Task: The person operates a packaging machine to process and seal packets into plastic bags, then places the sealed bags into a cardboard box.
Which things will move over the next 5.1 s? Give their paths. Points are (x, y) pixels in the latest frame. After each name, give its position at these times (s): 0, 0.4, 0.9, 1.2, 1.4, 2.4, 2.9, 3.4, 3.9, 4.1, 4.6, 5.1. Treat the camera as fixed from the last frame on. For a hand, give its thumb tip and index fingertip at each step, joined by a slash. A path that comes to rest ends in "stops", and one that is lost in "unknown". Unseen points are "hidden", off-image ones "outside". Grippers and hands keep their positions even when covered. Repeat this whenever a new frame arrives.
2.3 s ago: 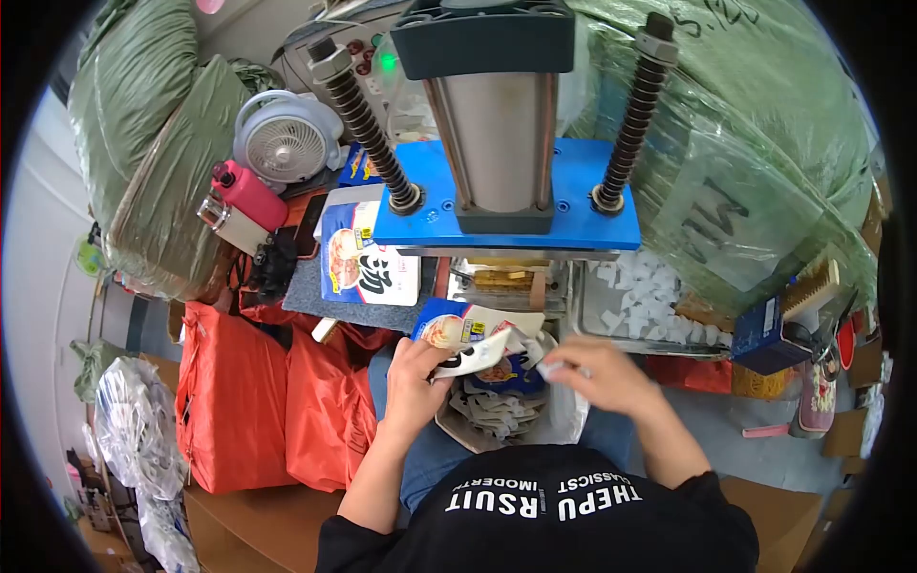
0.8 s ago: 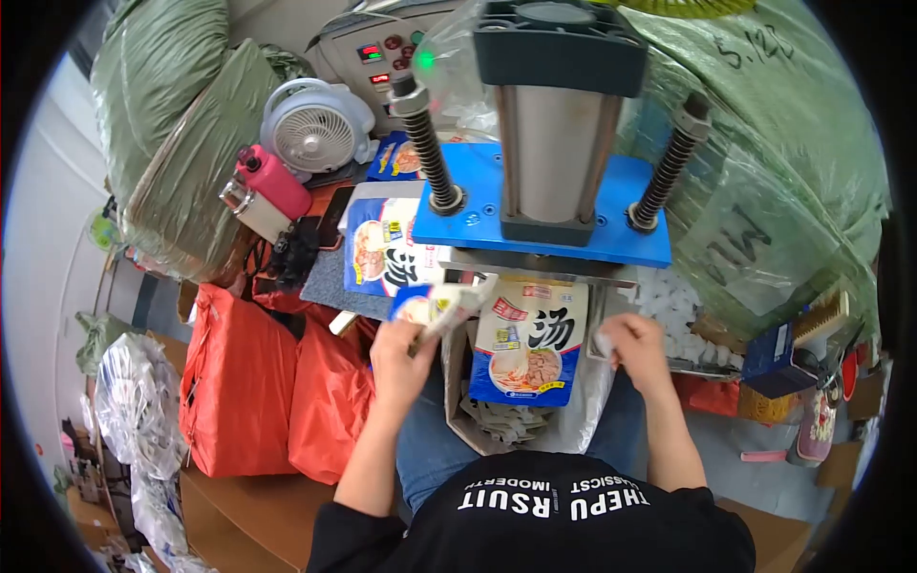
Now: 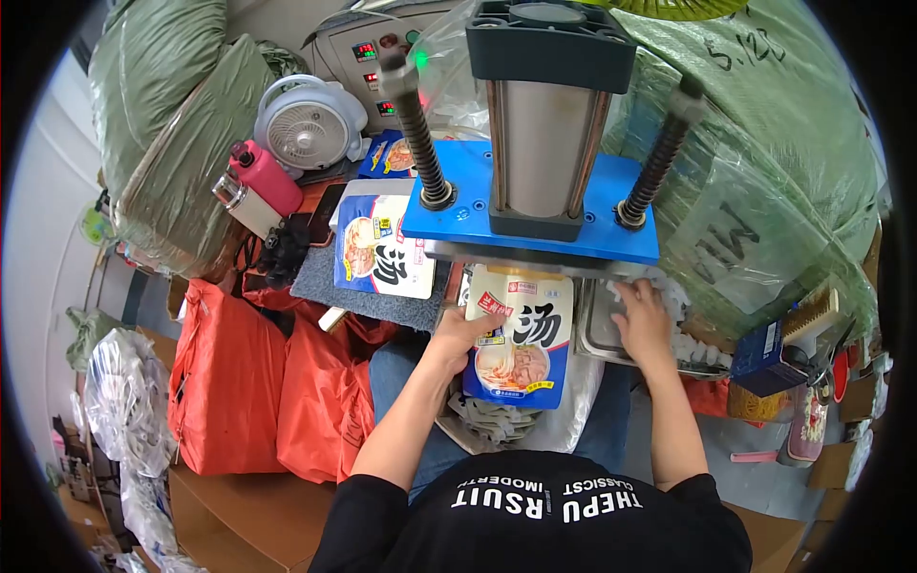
blue and white soup pouch: (384, 246) (382, 255) (452, 331) (527, 398) (519, 357) (516, 341) hidden hidden hidden hidden hidden hidden
blue and white soup pouch: hidden hidden (385, 248) (385, 248) (385, 248) (448, 326) (517, 355) (517, 325) (517, 325) (517, 325) hidden hidden
blue and white soup pouch: hidden hidden hidden hidden hidden (385, 246) (385, 246) (385, 246) (439, 327) (510, 381) (531, 387) (517, 340)
white plastic spout: hidden hidden (576, 344) (553, 340) (530, 285) hidden hidden hidden hidden hidden hidden hidden
white plastic spout: hidden hidden hidden hidden hidden (572, 339) (524, 285) hidden hidden hidden hidden hidden
white plastic spout: hidden hidden hidden hidden hidden hidden hidden (623, 295) (574, 337) (549, 348) (566, 347) hidden
left hand: (503, 322)/(503, 318) (400, 319)/(392, 286) (428, 353)/(425, 347) (496, 396)/(496, 391) (498, 350)/(501, 347) (428, 361)/(425, 350) (488, 350)/(493, 346) (391, 290)/(384, 271) (422, 355)/(417, 345) (476, 401)/(473, 388) (503, 396)/(502, 387) (496, 324)/(498, 317)
right hand: (620, 307)/(626, 281) (611, 302)/(616, 288) (582, 345)/(580, 333) (558, 353)/(553, 332) (609, 328)/(606, 302) (582, 336)/(575, 326) (598, 317)/(595, 296) (626, 299)/(626, 283) (582, 334)/(581, 323) (549, 358)/(543, 344) (566, 362)/(559, 346) (605, 289)/(605, 277)

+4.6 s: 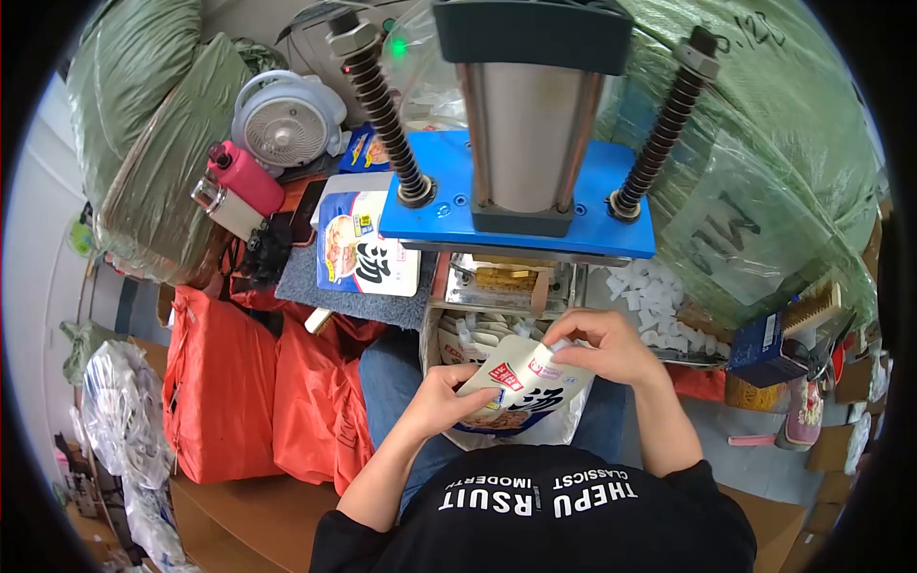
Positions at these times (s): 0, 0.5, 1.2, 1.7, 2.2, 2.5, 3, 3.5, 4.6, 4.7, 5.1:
blue and white soup pouch: (523, 387) (507, 337) (504, 337) hidden hidden hidden hidden hidden hidden hidden hidden
blue and white soup pouch: (367, 245) (367, 245) (400, 301) (512, 383) (501, 330) (501, 330) (501, 330) hidden hidden hidden hidden
blue and white soup pouch: hidden hidden (365, 242) (365, 242) (365, 242) (383, 292) (494, 368) (509, 334) hidden hidden hidden
blue and white soup pouch: hidden hidden hidden hidden hidden (360, 239) (360, 239) (360, 239) (507, 383) (520, 402) (506, 337)
white plastic spout: hidden hidden (573, 335) (527, 311) hidden hidden hidden hidden hidden hidden hidden
white plastic spout: hidden hidden hidden hidden (613, 293) (601, 295) (534, 341) hidden hidden hidden hidden
white plastic spout: hidden hidden hidden hidden hidden hidden hidden (622, 315) (543, 347) (543, 341) hidden
left hand: (495, 396)/(493, 385) (485, 321)/(487, 313) (386, 336)/(380, 329) (487, 380)/(489, 383) (404, 281)/(389, 257) (373, 330)/(367, 312) (465, 387)/(461, 379) (484, 322)/(488, 317) (478, 390)/(476, 382) (490, 395)/(492, 388) (481, 302)/(485, 302)
right hand: (559, 360)/(551, 343) (598, 281)/(597, 268) (579, 336)/(574, 325) (553, 334)/(546, 313) (612, 293)/(614, 282) (605, 299)/(604, 290) (539, 346)/(526, 324) (627, 321)/(626, 300) (549, 355)/(540, 335) (545, 358)/(538, 334) (609, 291)/(609, 266)

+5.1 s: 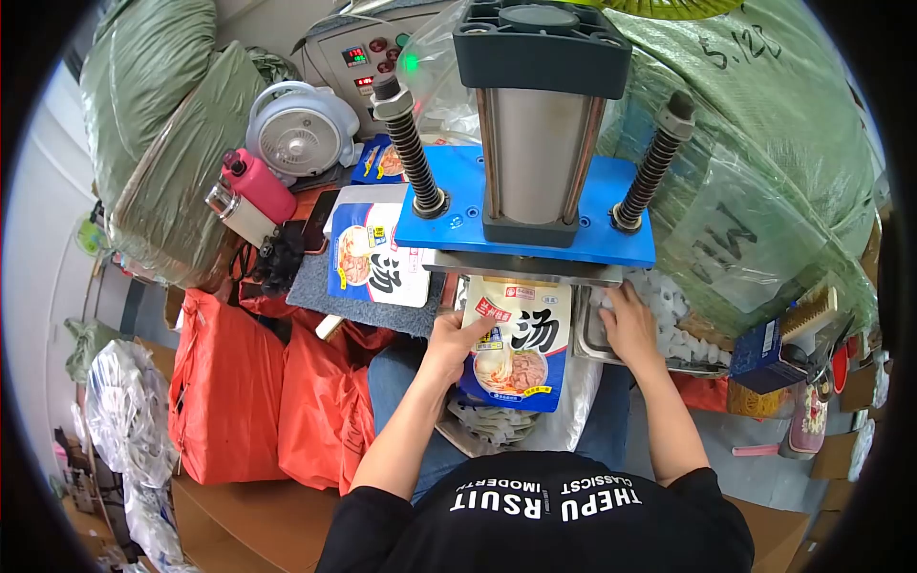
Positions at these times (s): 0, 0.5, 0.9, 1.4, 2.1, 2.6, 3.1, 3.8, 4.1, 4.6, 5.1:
blue and white soup pouch: (378, 255) (403, 302) (471, 344) (512, 354) (504, 339) (504, 339) hidden hidden hidden hidden hidden
blue and white soup pouch: hidden (382, 244) (382, 244) (382, 244) (408, 292) (524, 372) (514, 341) (518, 331) (518, 331) hidden hidden
blue and white soup pouch: hidden hidden hidden hidden (382, 254) (382, 254) (382, 254) (408, 293) (486, 354) (513, 347) (512, 343)
white plastic spout: hidden (613, 298) (555, 350) (525, 283) hidden hidden hidden hidden hidden hidden hidden
white plastic spout: hidden hidden hidden hidden (600, 304) (541, 352) hidden hidden hidden hidden hidden
white plastic spout: hidden hidden hidden hidden hidden hidden hidden (598, 311) (556, 353) (518, 277) hidden
left hand: (489, 311)/(493, 311) (393, 343)/(393, 319) (445, 371)/(444, 359) (496, 345)/(500, 344) (391, 337)/(387, 317) (477, 387)/(476, 381) (493, 326)/(495, 322) (389, 334)/(388, 321) (462, 372)/(459, 368) (493, 334)/(495, 327) (395, 309)/(389, 282)
right hand: (613, 301)/(613, 276) (619, 298)/(622, 280) (567, 344)/(563, 336) (590, 325)/(587, 302) (611, 310)/(607, 304) (547, 354)/(536, 343) (597, 310)/(596, 289) (605, 306)/(602, 297) (561, 354)/(553, 338) (605, 310)/(605, 290) (618, 318)/(617, 301)

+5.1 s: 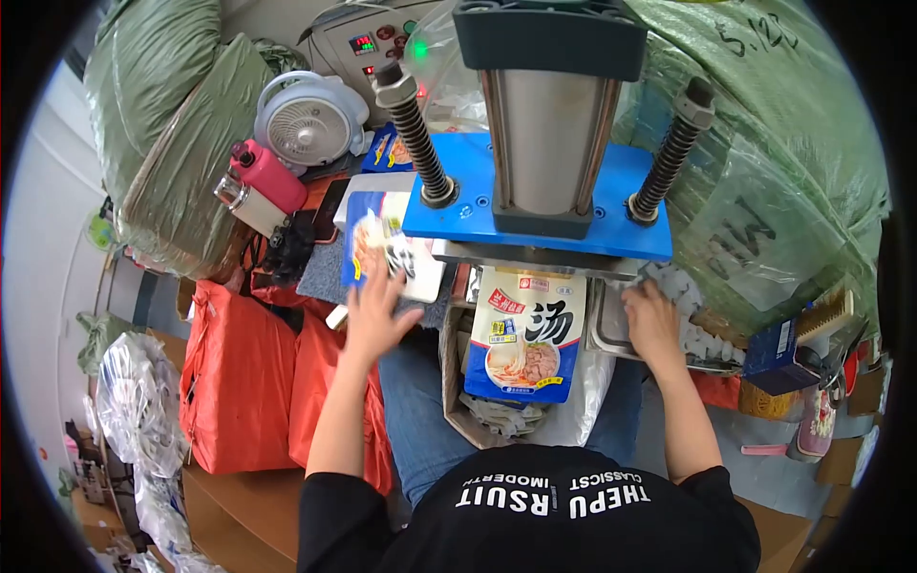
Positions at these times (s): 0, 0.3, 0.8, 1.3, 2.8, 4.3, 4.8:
blue and white soup pouch: (393, 248) (415, 285) (485, 339) (528, 364) hidden hidden hidden
blue and white soup pouch: hidden (385, 245) (385, 245) (385, 245) (526, 387) hidden hidden
blue and white soup pouch: hidden hidden hidden hidden (394, 245) (425, 279) (541, 381)
white plastic spout: hidden (621, 290) (570, 350) (540, 283) hidden hidden hidden
white plastic spout: hidden hidden hidden hidden hidden (655, 310) (591, 356)
left hand: (405, 299)/(399, 272) (393, 320)/(396, 302) (461, 368)/(459, 357) (507, 348)/(510, 344) (509, 372)/(511, 368) (398, 314)/(402, 305) (507, 396)/(508, 385)
right hand: (632, 311)/(632, 294) (625, 301)/(621, 284) (581, 343)/(577, 331) (607, 329)/(607, 309) (585, 332)/(583, 322) (653, 318)/(653, 302) (599, 363)/(587, 351)

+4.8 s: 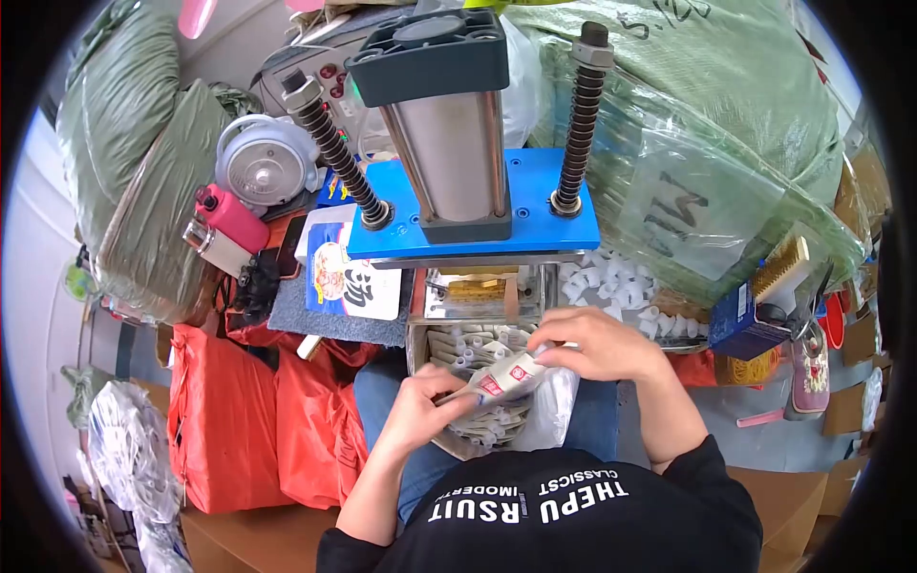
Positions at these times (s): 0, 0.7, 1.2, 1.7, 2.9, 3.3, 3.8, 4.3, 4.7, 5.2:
blue and white soup pouch: (497, 380) (485, 342) (481, 339) hidden hidden hidden hidden hidden hidden hidden
blue and white soup pouch: (352, 271) (352, 271) (375, 311) (472, 381) (489, 333) hidden hidden hidden hidden hidden
blue and white soup pouch: hidden hidden (328, 259) (328, 259) (348, 312) (441, 342) (482, 351) (481, 339) (481, 339) hidden
blue and white soup pouch: hidden hidden hidden hidden (351, 267) (351, 267) (351, 267) (354, 274) (377, 306) (493, 401)
white plastic spout: hidden hidden (579, 298) (506, 352) hidden hidden hidden hidden hidden hidden
white plastic spout: hidden hidden hidden hidden (577, 296) (515, 327) (484, 281) hidden hidden hidden
white plastic spout: hidden hidden hidden hidden hidden hidden hidden hidden (559, 322) (512, 346)
left hand: (470, 399)/(469, 389) (461, 334)/(465, 329) (367, 344)/(367, 327) (456, 403)/(457, 395) (370, 337)/(367, 326) (425, 367)/(418, 361) (461, 341)/(464, 338) (372, 312)/(363, 295) (372, 346)/(368, 334) (471, 400)/(473, 401)
right hand: (550, 355)/(537, 345) (570, 317)/(565, 301) (585, 306)/(579, 293) (509, 360)/(494, 340) (587, 297)/(582, 283) (515, 333)/(505, 317) (569, 313)/(564, 293) (580, 278)/(582, 272) (562, 313)/(555, 310) (509, 360)/(504, 337)

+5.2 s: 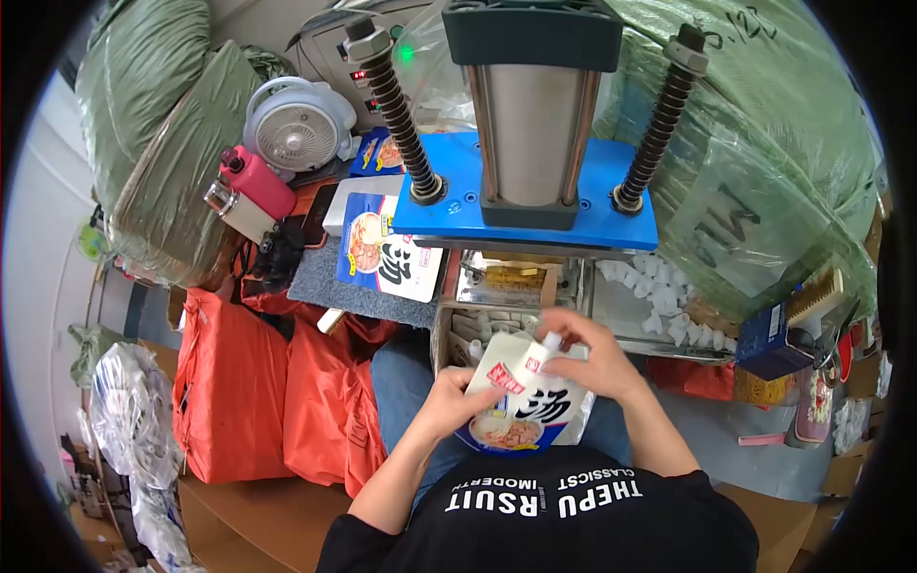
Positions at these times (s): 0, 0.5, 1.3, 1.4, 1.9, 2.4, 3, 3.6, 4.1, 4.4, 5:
blue and white soup pouch: (526, 395) (517, 332) (519, 363) hidden hidden hidden hidden hidden hidden hidden hidden
blue and white soup pouch: (388, 248) (388, 248) (493, 347) (517, 386) (521, 334) (515, 332) hidden hidden hidden hidden hidden
blue and white soup pouch: hidden hidden (393, 248) (393, 248) (393, 248) (410, 294) (527, 395) (514, 317) (514, 317) (514, 317) hidden
blue and white soup pouch: hidden hidden hidden hidden hidden (392, 228) (392, 228) (392, 228) (423, 298) (515, 374) (519, 332)
white plastic spout: hidden hidden hidden hidden hidden (618, 292) (551, 347) hidden hidden hidden hidden
white plastic spout: hidden hidden hidden hidden hidden hidden hidden (607, 291) (581, 325) (546, 338) hidden
left hand: (500, 391)/(501, 392) (491, 313)/(489, 309) (464, 372)/(463, 360) (489, 393)/(488, 383) (503, 315)/(506, 309) (401, 330)/(401, 311) (499, 395)/(497, 394) (432, 282)/(421, 269) (407, 333)/(403, 318) (488, 394)/(487, 389) (473, 312)/(471, 305)
right hand: (548, 354)/(545, 330) (611, 274)/(611, 258) (556, 344)/(555, 337) (545, 349)/(539, 335) (619, 290)/(622, 272) (620, 292)/(619, 281) (545, 360)/(539, 346) (606, 297)/(606, 281) (593, 313)/(588, 302) (548, 345)/(539, 325) (607, 306)/(610, 285)

